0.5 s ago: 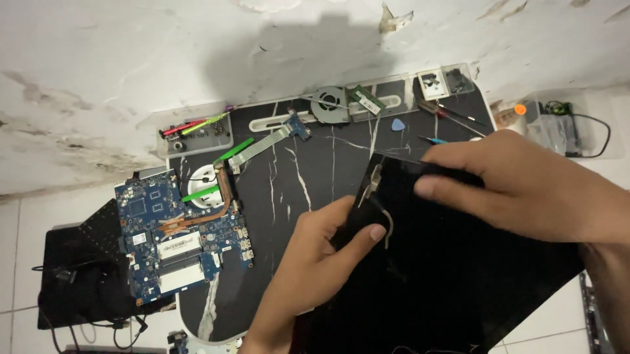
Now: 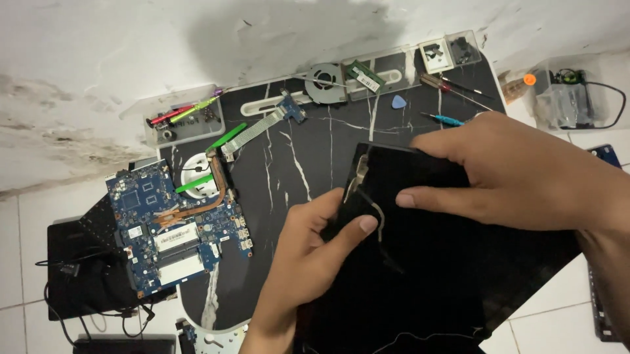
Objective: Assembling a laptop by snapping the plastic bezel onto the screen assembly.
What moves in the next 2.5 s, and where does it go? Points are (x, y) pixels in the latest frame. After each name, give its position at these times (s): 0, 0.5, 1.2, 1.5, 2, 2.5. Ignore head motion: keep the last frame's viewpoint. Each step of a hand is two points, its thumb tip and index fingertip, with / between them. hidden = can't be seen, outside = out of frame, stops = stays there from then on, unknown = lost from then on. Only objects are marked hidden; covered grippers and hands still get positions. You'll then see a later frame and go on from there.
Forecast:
black laptop screen assembly: (428, 265) (428, 265) (422, 256) (415, 253) (410, 247) (405, 251)
left hand: (369, 222)/(370, 229) (372, 224)/(368, 235) (371, 207)/(374, 223) (359, 210)/(367, 218) (352, 243)/(361, 209) (359, 197)/(359, 191)
right hand: (414, 200)/(444, 205) (413, 203)/(443, 207) (404, 202)/(444, 203) (402, 215)/(419, 192) (382, 199)/(415, 181) (376, 173)/(403, 178)

